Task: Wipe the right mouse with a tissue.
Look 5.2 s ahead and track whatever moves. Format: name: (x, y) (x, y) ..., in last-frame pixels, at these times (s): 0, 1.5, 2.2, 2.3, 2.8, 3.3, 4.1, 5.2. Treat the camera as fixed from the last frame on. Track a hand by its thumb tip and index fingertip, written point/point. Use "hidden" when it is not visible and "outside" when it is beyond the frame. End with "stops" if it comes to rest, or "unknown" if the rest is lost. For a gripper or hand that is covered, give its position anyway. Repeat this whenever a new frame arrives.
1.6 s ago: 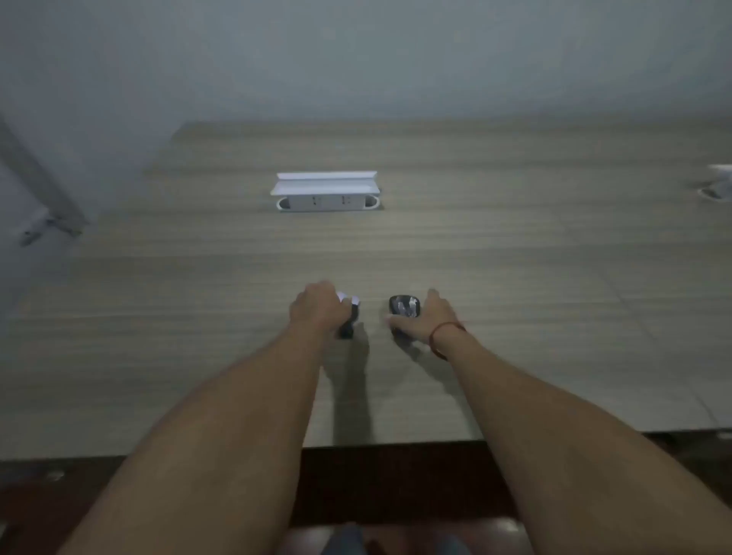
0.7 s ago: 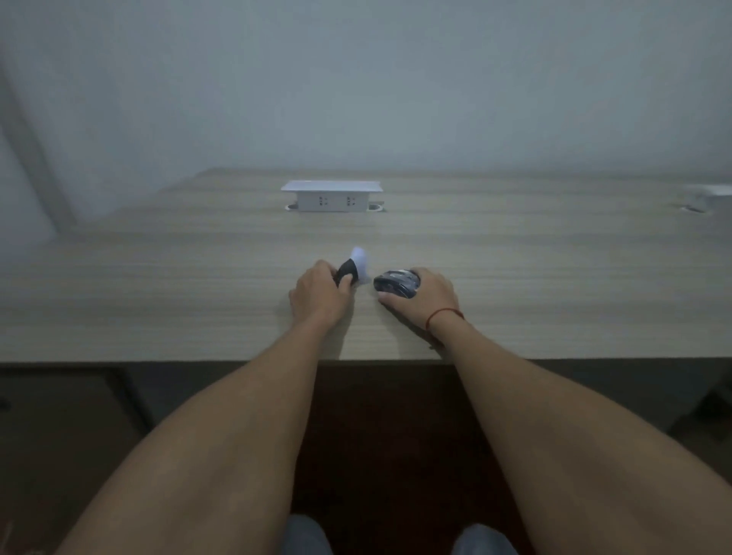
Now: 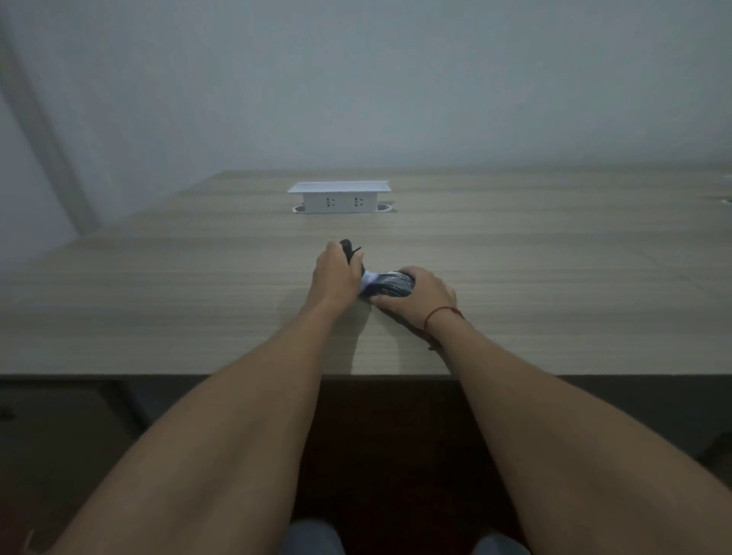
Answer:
black brush with white bristles: (356, 263) (366, 260) (371, 254) (364, 258) (360, 260) (367, 258) (359, 266) (354, 260)
left hand: (356, 248)/(341, 254) (363, 241)/(352, 252) (370, 240)/(361, 248) (366, 242)/(355, 250) (365, 245)/(353, 254) (367, 240)/(357, 255) (359, 252)/(347, 263) (352, 241)/(340, 247)
right hand: (368, 296)/(389, 281) (377, 306)/(389, 270) (378, 306)/(390, 272) (381, 305)/(393, 271) (375, 298)/(403, 280) (375, 293)/(393, 285) (390, 275)/(397, 286) (374, 282)/(400, 287)

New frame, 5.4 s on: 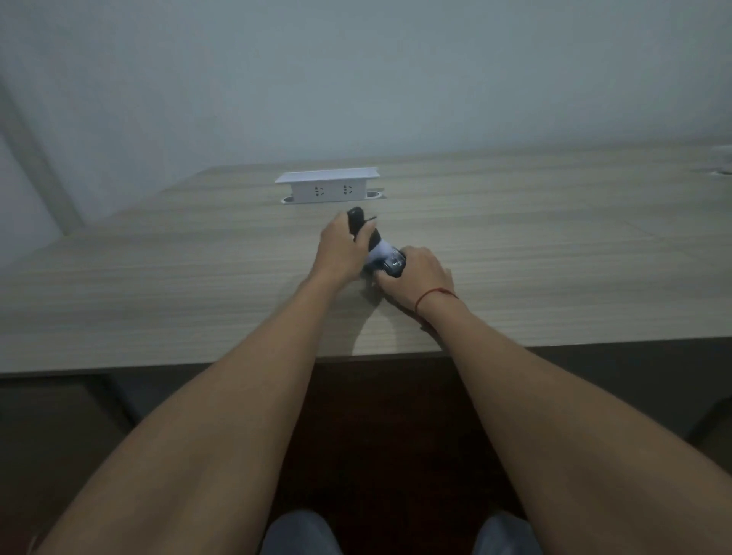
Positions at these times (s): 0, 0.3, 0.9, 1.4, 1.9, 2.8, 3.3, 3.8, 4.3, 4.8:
black brush with white bristles: (369, 236) (367, 230) (337, 243) (344, 237) (331, 254) (341, 250) (351, 249) (354, 243) (348, 228) (349, 237)
black computer mouse: (389, 263) (388, 263) (377, 265) (378, 267) (376, 267) (375, 271) (383, 264) (382, 265) stops
left hand: (368, 217)/(355, 224) (369, 213)/(360, 227) (340, 228)/(324, 235) (343, 222)/(333, 232) (331, 235)/(320, 247) (347, 236)/(338, 246) (357, 236)/(347, 248) (356, 227)/(344, 239) (350, 217)/(343, 229) (355, 226)/(343, 239)
right hand: (371, 271)/(393, 271) (362, 273)/(394, 269) (364, 275)/(386, 259) (368, 258)/(403, 257) (379, 254)/(391, 260) (360, 264)/(385, 255) (362, 271)/(387, 258) (364, 273)/(382, 252) (365, 283)/(379, 253) (365, 285)/(396, 240)

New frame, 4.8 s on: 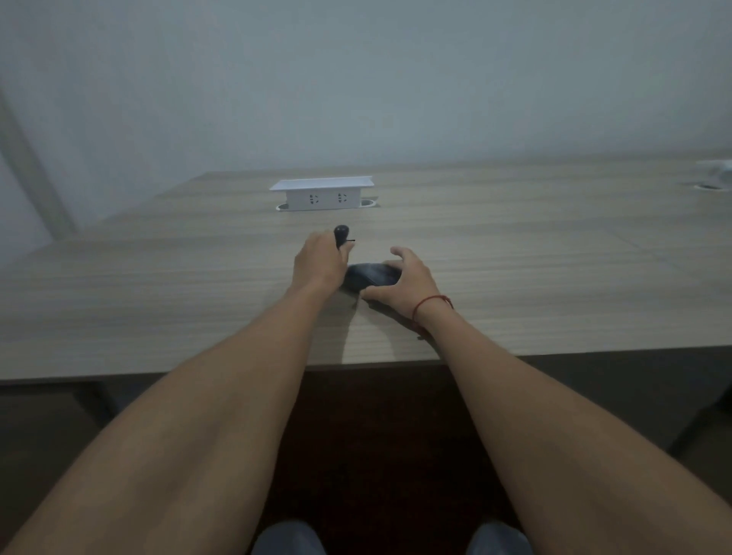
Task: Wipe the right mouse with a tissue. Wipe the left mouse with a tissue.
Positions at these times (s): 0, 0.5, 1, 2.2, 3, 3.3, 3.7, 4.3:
black brush with white bristles: (343, 246) (345, 249) (344, 252) (351, 270) (351, 245) (359, 248) (331, 258) (331, 251)
left hand: (349, 235)/(337, 248) (351, 238)/(342, 252) (346, 236)/(339, 252) (351, 251)/(347, 267) (352, 225)/(347, 247) (361, 230)/(350, 248) (337, 240)/(327, 253) (334, 233)/(323, 247)
right hand: (359, 293)/(389, 249) (364, 272)/(378, 260) (370, 266)/(384, 257) (379, 263)/(397, 255) (352, 283)/(375, 278) (354, 288)/(379, 273) (358, 287)/(384, 258) (361, 268)/(387, 252)

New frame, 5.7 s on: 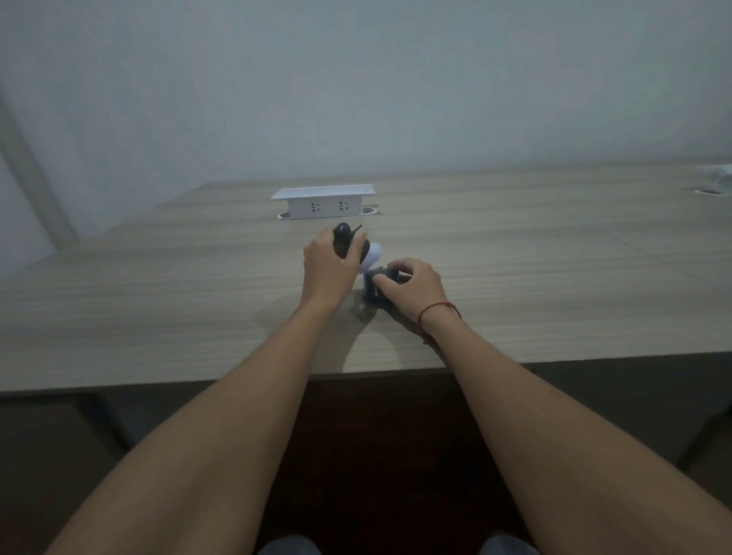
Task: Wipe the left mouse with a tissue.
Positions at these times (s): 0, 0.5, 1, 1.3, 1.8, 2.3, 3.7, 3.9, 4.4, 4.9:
black brush with white bristles: (357, 246) (357, 260) (371, 258) (358, 255) (341, 269) (354, 276) (358, 269) (363, 266) (341, 262) (338, 273)
left hand: (363, 236)/(353, 250) (366, 251)/(357, 256) (384, 249)/(375, 252) (364, 244)/(353, 252) (348, 251)/(338, 267) (359, 260)/(349, 277) (363, 260)/(351, 276) (365, 257)/(355, 274) (345, 244)/(336, 262) (348, 258)/(330, 268)
right hand: (373, 277)/(384, 267) (372, 279)/(401, 254) (371, 279)/(409, 251) (372, 279)/(391, 260) (373, 277)/(386, 265) (380, 272)/(389, 266) (383, 273)/(395, 264) (386, 272)/(393, 265) (367, 298)/(393, 267) (378, 300)/(390, 269)

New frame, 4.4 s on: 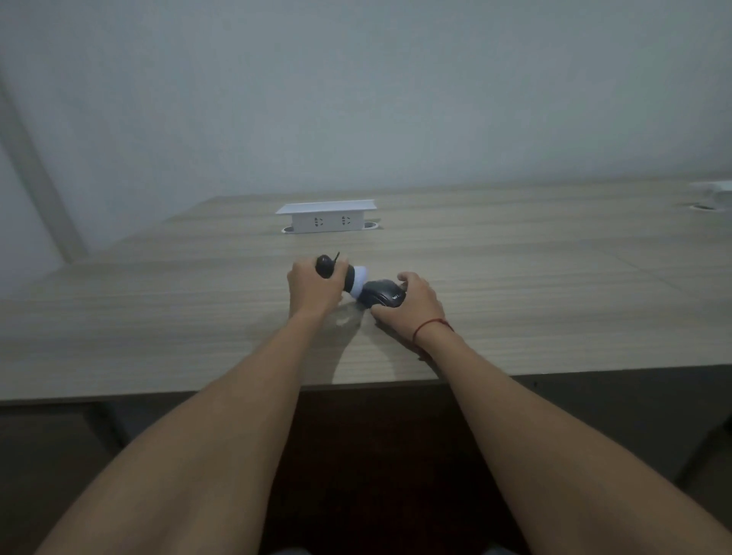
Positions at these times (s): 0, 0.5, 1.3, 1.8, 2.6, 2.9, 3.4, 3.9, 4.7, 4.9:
black brush with white bristles: (343, 276) (340, 286) (336, 275) (344, 291) (342, 293) (352, 302) (341, 292) (360, 282) (364, 269) (353, 287)
black computer mouse: (382, 295) (380, 297) (382, 299) (388, 296) (380, 300) (389, 298) (392, 291) (394, 289) (394, 298) (399, 300)
left hand: (347, 258)/(339, 276) (349, 271)/(333, 281) (342, 260)/(328, 274) (350, 271)/(343, 287) (350, 274)/(339, 291) (358, 284)/(345, 299) (342, 270)/(329, 288) (367, 265)/(352, 281) (368, 251)/(350, 270) (358, 269)/(342, 282)
right hand: (368, 311)/(394, 281) (378, 313)/(390, 283) (396, 308)/(391, 276) (390, 286)/(405, 275) (381, 284)/(389, 277) (378, 285)/(398, 279) (367, 295)/(400, 286) (368, 298)/(396, 289) (390, 311)/(398, 282) (411, 308)/(397, 278)

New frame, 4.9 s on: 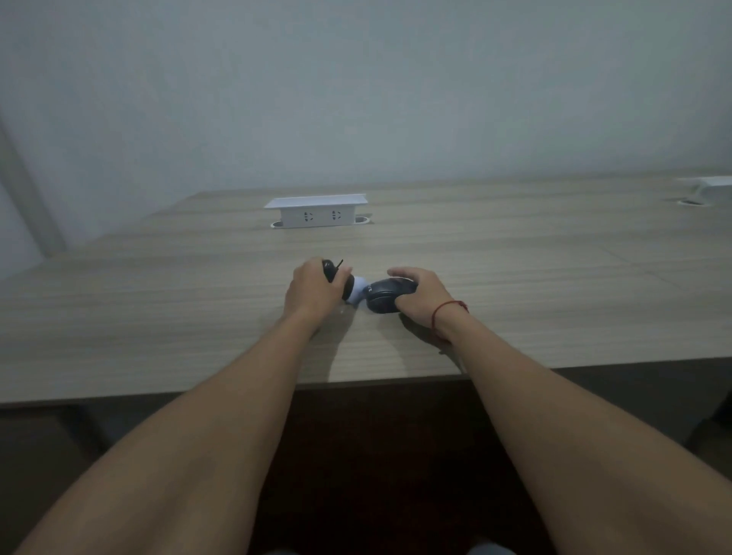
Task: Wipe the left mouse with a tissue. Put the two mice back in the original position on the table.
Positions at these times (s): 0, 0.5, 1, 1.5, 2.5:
black brush with white bristles: (343, 283) (349, 287) (326, 288) (336, 289) (327, 285)
left hand: (348, 265)/(331, 278) (352, 268)/(335, 289) (327, 272)/(313, 287) (341, 282)/(317, 277) (357, 290)/(310, 293)
right hand: (403, 304)/(388, 274) (391, 275)/(417, 265) (379, 284)/(395, 278) (386, 283)/(401, 280) (379, 291)/(411, 288)

